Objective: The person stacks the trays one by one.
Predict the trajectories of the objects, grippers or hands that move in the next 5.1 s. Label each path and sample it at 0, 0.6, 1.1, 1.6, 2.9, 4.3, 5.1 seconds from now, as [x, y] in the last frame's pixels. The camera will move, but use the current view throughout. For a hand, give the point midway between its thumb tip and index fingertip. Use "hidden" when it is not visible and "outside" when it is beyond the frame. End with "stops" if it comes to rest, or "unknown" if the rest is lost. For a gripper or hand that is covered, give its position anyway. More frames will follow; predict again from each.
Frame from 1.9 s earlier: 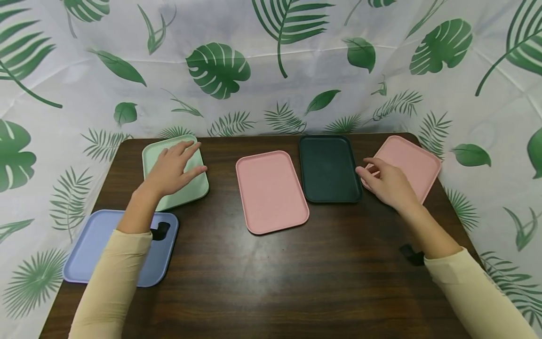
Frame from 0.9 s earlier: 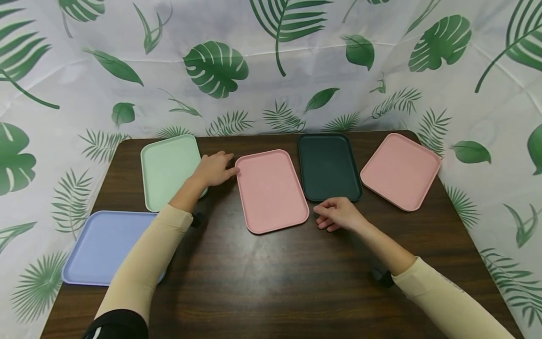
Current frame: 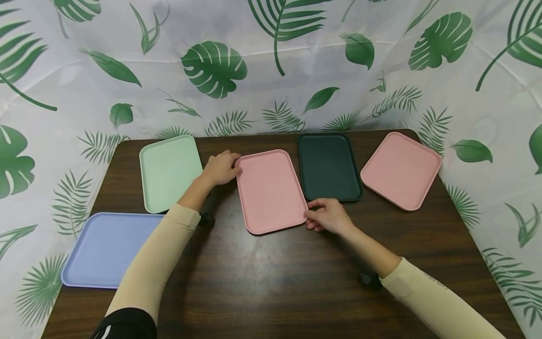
pink tray: [271, 190] [270, 188] [264, 185] [258, 187] stops
right hand: [307, 211] [306, 210] [299, 210] [291, 216] [289, 219] [289, 218] [313, 211]

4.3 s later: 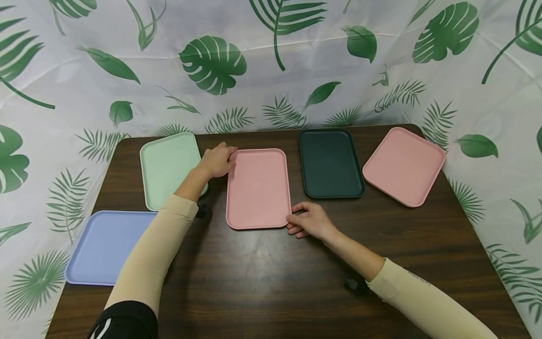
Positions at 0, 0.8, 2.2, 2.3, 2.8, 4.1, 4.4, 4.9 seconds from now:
left hand: [239, 155] [241, 149] [303, 154] [307, 156] [307, 166] [306, 163] [307, 163] [305, 153]
right hand: [290, 215] [314, 208] [371, 193] [370, 193] [366, 189] stops

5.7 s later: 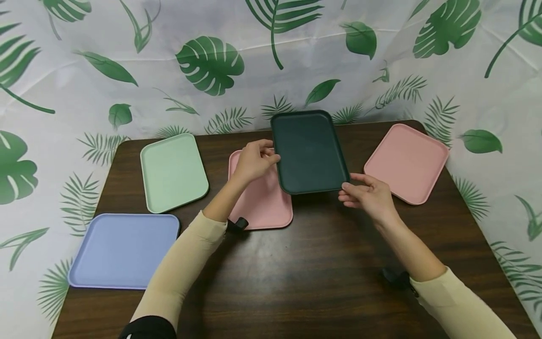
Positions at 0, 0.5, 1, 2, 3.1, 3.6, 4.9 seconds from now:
dark green tray: [309, 152] [289, 156] [271, 165] [256, 185] stops
left hand: [279, 149] [259, 157] [241, 165] [227, 180] [231, 184] stops
right hand: [348, 180] [328, 184] [311, 192] [291, 212] stops

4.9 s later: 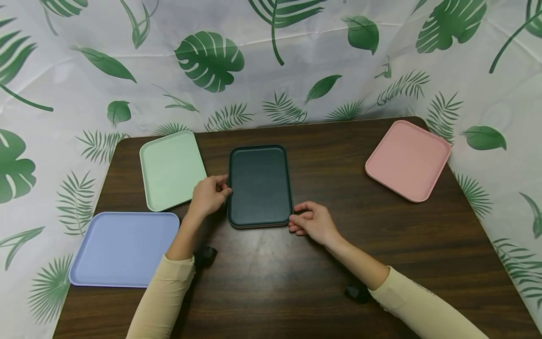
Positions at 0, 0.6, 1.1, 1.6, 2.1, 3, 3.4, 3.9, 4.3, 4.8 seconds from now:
left hand: [232, 183] [233, 182] [238, 171] [278, 165] [336, 180] [367, 171] [373, 176] [374, 169] stops
right hand: [294, 214] [294, 213] [316, 207] [363, 199] [403, 195] [425, 195] stops

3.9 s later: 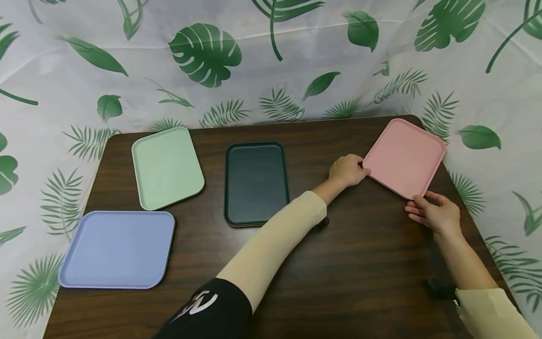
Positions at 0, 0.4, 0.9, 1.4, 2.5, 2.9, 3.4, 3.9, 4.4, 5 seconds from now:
pink tray: [404, 159] [404, 160] [405, 160] [403, 160] [401, 156] [395, 152] [384, 146] [366, 140] [346, 143] [317, 149]
left hand: [371, 167] [371, 168] [369, 168] [366, 168] [362, 167] [356, 165] [345, 163] [328, 164] [311, 174] [286, 186]
right hand: [419, 192] [418, 192] [420, 194] [419, 196] [417, 196] [414, 192] [405, 188] [392, 185] [377, 186] [352, 187]

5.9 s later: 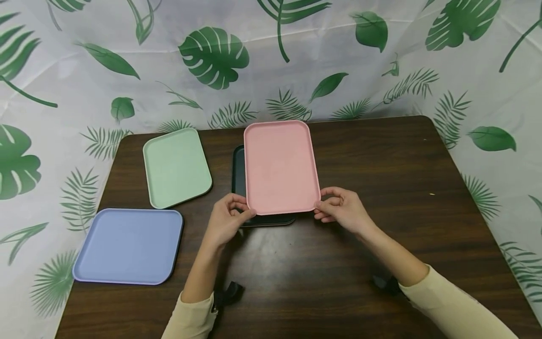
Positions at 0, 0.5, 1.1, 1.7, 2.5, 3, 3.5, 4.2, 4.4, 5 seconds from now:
pink tray: [281, 167] [268, 177] [264, 182] stops
left hand: [254, 207] [242, 217] [238, 221] [237, 221] [237, 218] [236, 217] [234, 215] [198, 216] [164, 222] [71, 260]
right hand: [318, 199] [306, 208] [300, 212] [298, 213] [297, 213] [298, 212] [299, 211] [301, 200] [296, 197] [242, 218]

